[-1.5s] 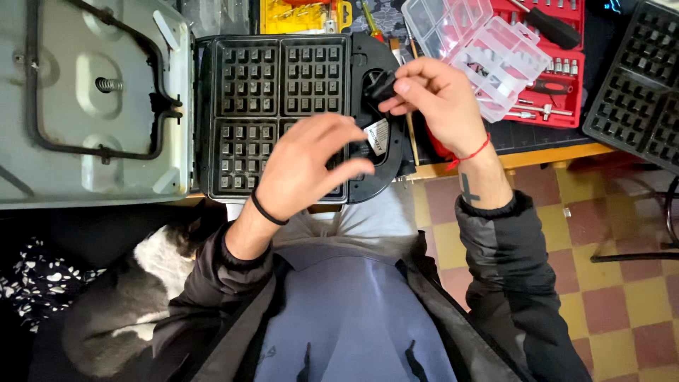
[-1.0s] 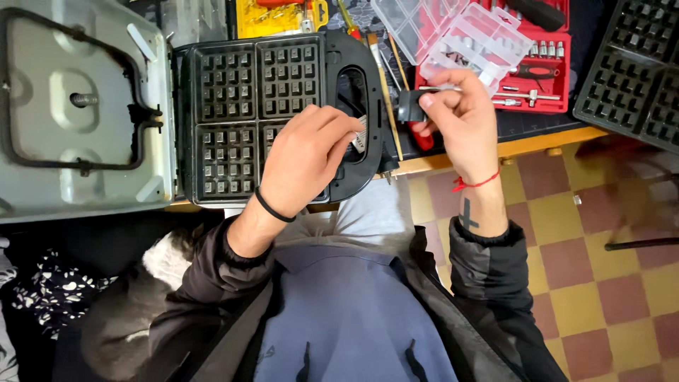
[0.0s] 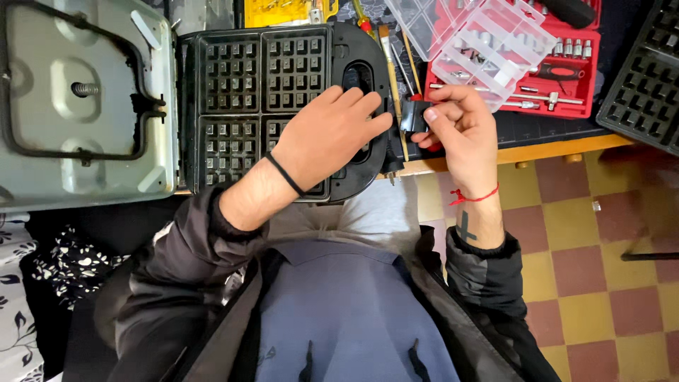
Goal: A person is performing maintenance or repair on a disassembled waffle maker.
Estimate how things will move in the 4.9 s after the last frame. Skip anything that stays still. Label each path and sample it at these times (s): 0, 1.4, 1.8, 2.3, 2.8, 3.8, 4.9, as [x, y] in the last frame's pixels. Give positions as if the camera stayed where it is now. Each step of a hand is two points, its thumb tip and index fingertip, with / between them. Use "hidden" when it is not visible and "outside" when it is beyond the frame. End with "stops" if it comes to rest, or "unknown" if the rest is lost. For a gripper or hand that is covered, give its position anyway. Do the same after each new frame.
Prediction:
small black plastic latch clip: [415, 116] [404, 113] [401, 117] [395, 112] [397, 111] [400, 119] [420, 104]
left hand: [364, 125]/[380, 118] [373, 102]/[383, 113] [373, 103]/[389, 107] [360, 118]/[370, 105] [364, 120]/[371, 106] [372, 100]/[386, 113] [372, 118]/[385, 111]
right hand: [431, 112]/[434, 97] [408, 107]/[411, 98] [405, 107]/[403, 98] [399, 101]/[402, 96] [402, 102]/[405, 97] [401, 103]/[405, 93] [433, 110]/[436, 95]

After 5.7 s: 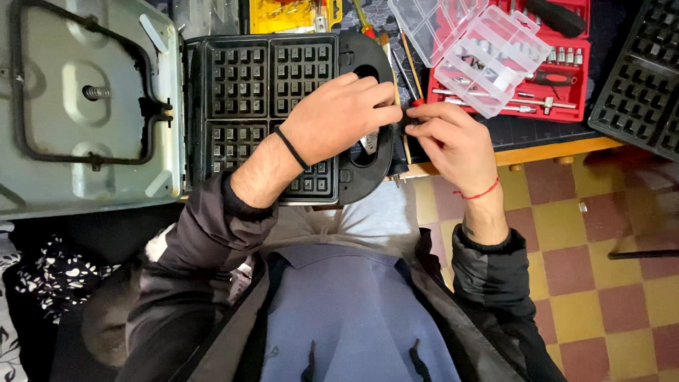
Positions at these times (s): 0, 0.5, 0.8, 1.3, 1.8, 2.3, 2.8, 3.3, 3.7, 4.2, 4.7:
left hand: [375, 125]/[386, 116] [370, 124]/[386, 111] [369, 109]/[382, 112] [382, 148]/[382, 104] [383, 147]/[381, 102] [386, 150]/[387, 100] [373, 129]/[385, 119] [376, 109]/[386, 114] [375, 112]/[384, 119] [377, 116]/[382, 120] [375, 133]/[378, 114]
right hand: [414, 126]/[411, 133] [410, 126]/[408, 134] [409, 125]/[411, 136] [408, 127]/[404, 132] [405, 127]/[406, 135] [400, 131]/[397, 110] [415, 124]/[406, 118] [422, 118]/[418, 119] [415, 120]/[419, 102] [401, 118]/[395, 110] [401, 116]/[408, 115]

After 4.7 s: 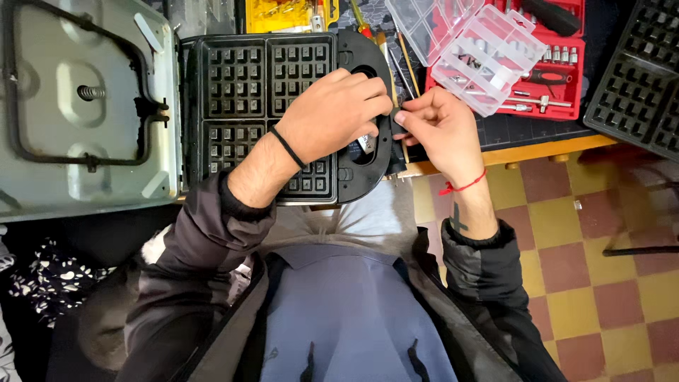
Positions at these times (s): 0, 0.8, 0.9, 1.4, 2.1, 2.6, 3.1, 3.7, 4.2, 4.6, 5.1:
black plastic handle cover: [384, 127] [383, 136] [383, 135] [385, 123] [382, 115] stops
left hand: [373, 131]/[376, 113] [372, 138]/[378, 129] [379, 139]/[382, 124] [381, 143]/[372, 133] [387, 197]/[380, 151] [383, 176]/[380, 156] [386, 172]/[386, 149] stops

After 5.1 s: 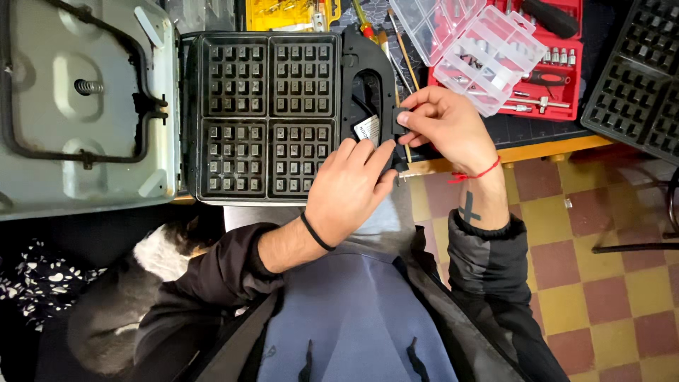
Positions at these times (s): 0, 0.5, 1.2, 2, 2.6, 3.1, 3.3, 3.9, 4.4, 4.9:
left hand: [391, 169]/[389, 144] [393, 164]/[389, 140] [385, 165]/[376, 152] [379, 167]/[376, 149] [378, 167]/[375, 149] [389, 168]/[384, 143] [389, 168]/[384, 140] stops
right hand: [403, 118]/[402, 107] [404, 115]/[404, 105] [426, 110]/[420, 97] [412, 113]/[407, 102] [406, 115]/[404, 102] [401, 119]/[401, 107] [400, 118]/[401, 107] [401, 115]/[400, 103] [391, 117]/[395, 102] [386, 117]/[392, 97]

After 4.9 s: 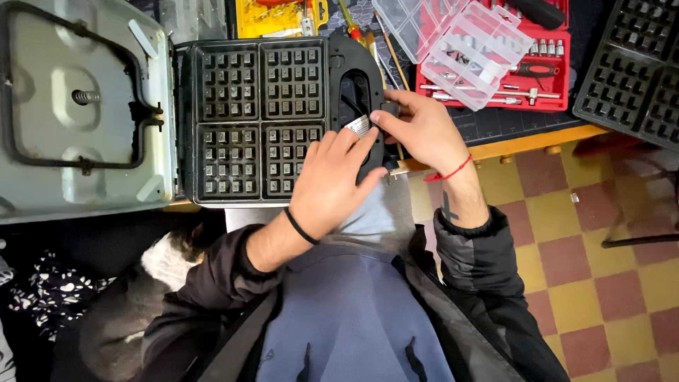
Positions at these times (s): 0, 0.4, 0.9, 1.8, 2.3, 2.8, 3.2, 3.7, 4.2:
left hand: [382, 171]/[375, 132] [374, 156]/[366, 66] [378, 159]/[356, 66] [355, 181]/[358, 65] [349, 182]/[356, 67] [347, 181]/[363, 72] [346, 180]/[371, 84] stops
right hand: [375, 114]/[382, 95] [374, 112]/[381, 90] [380, 110]/[382, 92] [392, 103]/[384, 91] [375, 131]/[383, 92] [393, 107]/[380, 92] [390, 109]/[382, 92] [392, 110]/[384, 93] [399, 112]/[389, 82]

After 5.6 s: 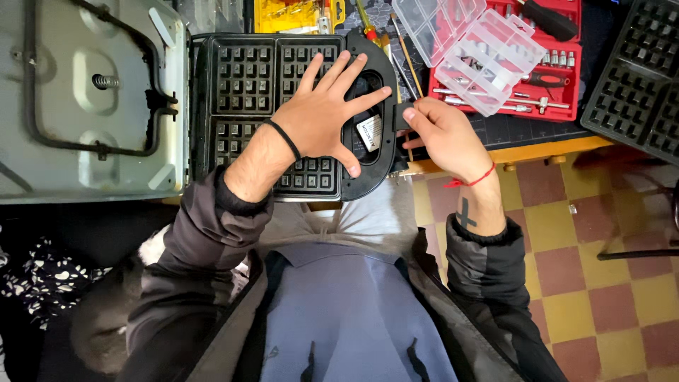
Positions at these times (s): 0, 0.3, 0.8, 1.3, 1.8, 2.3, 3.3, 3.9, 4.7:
small black plastic latch clip: [403, 117] [405, 116] [406, 116] [399, 117] [400, 117] [401, 117] [404, 114] [408, 111] [422, 125]
left hand: [354, 179]/[388, 88] [352, 178]/[387, 88] [352, 179]/[387, 87] [353, 177]/[386, 90] [353, 178]/[387, 90] [353, 178]/[387, 88] [401, 185]/[380, 141] [389, 157]/[370, 155] [387, 170]/[369, 151]
right hand: [408, 109]/[424, 130] [409, 113]/[414, 130] [409, 114]/[410, 111] [400, 112]/[402, 113] [403, 112]/[400, 113] [406, 109]/[412, 123] [411, 110]/[406, 114] [422, 106]/[414, 111] [437, 115]/[423, 120]

